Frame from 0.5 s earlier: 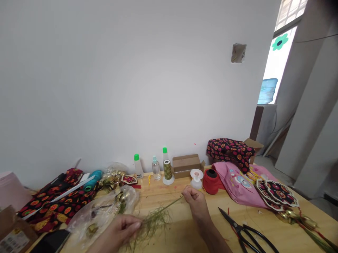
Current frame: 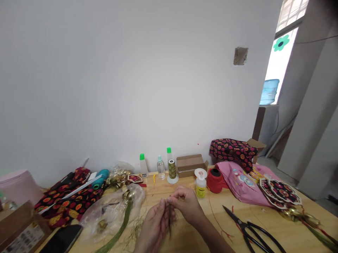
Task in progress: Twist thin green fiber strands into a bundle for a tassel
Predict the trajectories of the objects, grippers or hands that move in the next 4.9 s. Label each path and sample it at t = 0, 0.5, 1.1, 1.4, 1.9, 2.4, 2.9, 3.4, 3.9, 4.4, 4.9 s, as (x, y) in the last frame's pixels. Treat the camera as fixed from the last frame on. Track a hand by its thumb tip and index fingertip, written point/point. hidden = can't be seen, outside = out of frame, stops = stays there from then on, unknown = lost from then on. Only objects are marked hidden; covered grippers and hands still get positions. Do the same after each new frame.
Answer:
thin bundle of green fiber strands: (170, 216) (139, 206) (120, 212) (118, 219) (121, 212) (120, 214) (115, 222) (133, 223) (132, 225) (127, 226) (142, 212)
tangled clump of green fibers: (138, 229) (138, 229) (138, 229) (148, 221) (163, 222) (174, 216) (172, 223) (173, 229) (173, 229) (173, 229) (167, 220)
left hand: (168, 199)/(176, 206) (143, 190)/(147, 189) (117, 193)/(113, 191) (118, 194)/(113, 192) (117, 194)/(114, 192) (116, 198)/(115, 194) (114, 198)/(112, 197) (138, 198)/(141, 198) (135, 200)/(135, 199) (131, 201)/(130, 199) (147, 199)/(148, 201)
right hand: (167, 198)/(170, 205) (162, 206)/(162, 205) (173, 207)/(171, 209) (167, 237)/(166, 229) (158, 240)/(157, 232) outside/(133, 227) (169, 219)/(169, 223) (157, 210)/(156, 212) (159, 209)/(159, 208) (156, 213)/(154, 213) (159, 192)/(159, 195)

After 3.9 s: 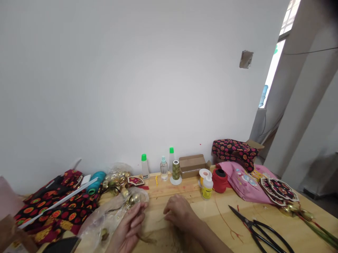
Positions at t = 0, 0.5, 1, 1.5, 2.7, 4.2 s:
thin bundle of green fiber strands: (141, 234) (135, 236) (154, 220) (170, 218) (170, 214) (172, 214)
tangled clump of green fibers: (181, 235) (181, 235) (181, 226) stops
left hand: (142, 206)/(142, 205) (137, 207)/(137, 205) (157, 205)/(159, 207) (170, 208)/(173, 210) (171, 209)/(174, 213) (172, 210)/(175, 215)
right hand: (166, 213)/(166, 213) (163, 218)/(162, 218) (170, 196)/(171, 199) (177, 198)/(175, 199) (175, 203)/(175, 206) (176, 202)/(177, 206)

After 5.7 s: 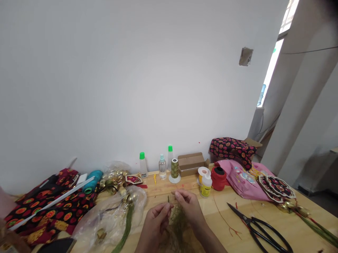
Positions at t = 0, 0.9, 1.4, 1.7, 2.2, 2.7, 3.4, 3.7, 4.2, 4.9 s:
thin bundle of green fiber strands: (169, 209) (172, 214) (173, 215) (169, 214) (166, 206) (141, 224) (154, 215) (154, 216) (171, 227) (167, 222)
tangled clump of green fibers: (178, 221) (179, 225) (179, 227) (175, 225) (179, 241) (182, 223) (182, 223) (182, 223) (180, 229) (177, 228)
left hand: (169, 204)/(173, 211) (171, 207)/(167, 223) (176, 211)/(175, 222) (170, 203)/(174, 202) (153, 185)/(155, 183) (151, 200)/(151, 202) (158, 208)/(160, 214) (157, 209)/(161, 217) (175, 226)/(176, 237) (169, 223)/(173, 228)
right hand: (173, 194)/(169, 197) (173, 206)/(171, 214) (173, 204)/(172, 211) (175, 199)/(166, 195) (169, 214)/(164, 224) (202, 218)/(198, 218) (207, 223)/(204, 220) (207, 221)/(204, 225) (183, 223)/(182, 229) (174, 218)/(174, 221)

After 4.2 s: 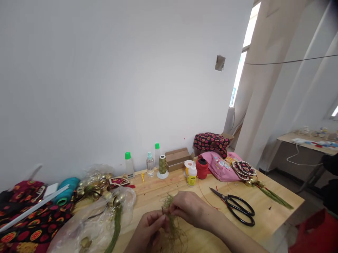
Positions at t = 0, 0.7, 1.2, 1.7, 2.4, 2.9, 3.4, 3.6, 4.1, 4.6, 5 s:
thin bundle of green fiber strands: (163, 217) (159, 213) (156, 211) (157, 210) (161, 212) (157, 214) (130, 209) (130, 215) (130, 223) (143, 224) (166, 213)
tangled clump of green fibers: (171, 218) (169, 217) (166, 225) (167, 223) (171, 225) (175, 204) (173, 214) (176, 210) (180, 211) (174, 211) (175, 211)
left hand: (167, 215)/(168, 224) (162, 213)/(165, 217) (159, 205)/(164, 202) (160, 206)/(161, 216) (164, 211)/(162, 225) (157, 201)/(159, 194) (124, 189)/(125, 184) (131, 195)/(132, 191) (132, 204)/(133, 200) (148, 207)/(148, 205) (169, 201)/(168, 199)
right hand: (174, 210)/(174, 216) (166, 207)/(166, 210) (161, 205)/(158, 206) (162, 202)/(159, 204) (163, 205)/(160, 209) (159, 204)/(152, 204) (181, 236)/(176, 230) (196, 215)/(191, 215) (150, 222)/(150, 221) (178, 198)/(177, 202) (177, 204)/(178, 204)

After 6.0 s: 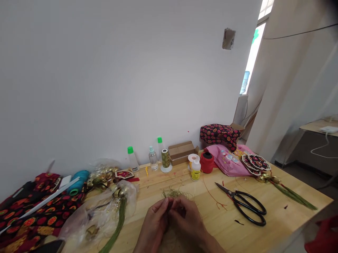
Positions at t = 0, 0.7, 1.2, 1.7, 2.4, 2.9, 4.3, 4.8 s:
thin bundle of green fiber strands: (168, 214) (174, 214) (170, 214) (132, 213) (145, 219) (143, 222) (174, 215) (176, 215)
tangled clump of green fibers: (173, 196) (173, 196) (173, 196) (173, 196) (174, 203) (175, 199) stops
left hand: (170, 200)/(175, 199) (177, 204)/(174, 221) (174, 202)/(174, 205) (121, 191)/(120, 188) (148, 198)/(148, 196) (147, 202)/(149, 202) (175, 204)/(181, 200) (178, 206)/(184, 205)
right hand: (173, 212)/(173, 213) (177, 200)/(176, 205) (178, 197)/(173, 191) (170, 232)/(166, 227) (176, 226)/(174, 226) (185, 228)/(186, 232) (177, 208)/(181, 206) (179, 205)/(179, 201)

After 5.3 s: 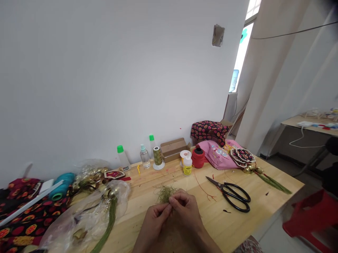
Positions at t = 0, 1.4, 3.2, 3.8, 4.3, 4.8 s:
thin bundle of green fiber strands: (170, 211) (148, 196) hidden hidden (169, 201) (168, 203)
tangled clump of green fibers: (166, 194) (166, 198) (151, 200) stops
left hand: (173, 205)/(170, 219) (150, 199)/(152, 198) unknown
right hand: (171, 197)/(170, 204) (188, 203)/(188, 204) (185, 201)/(189, 211) (175, 198)/(175, 211) (172, 198)/(170, 204) (176, 200)/(174, 202)

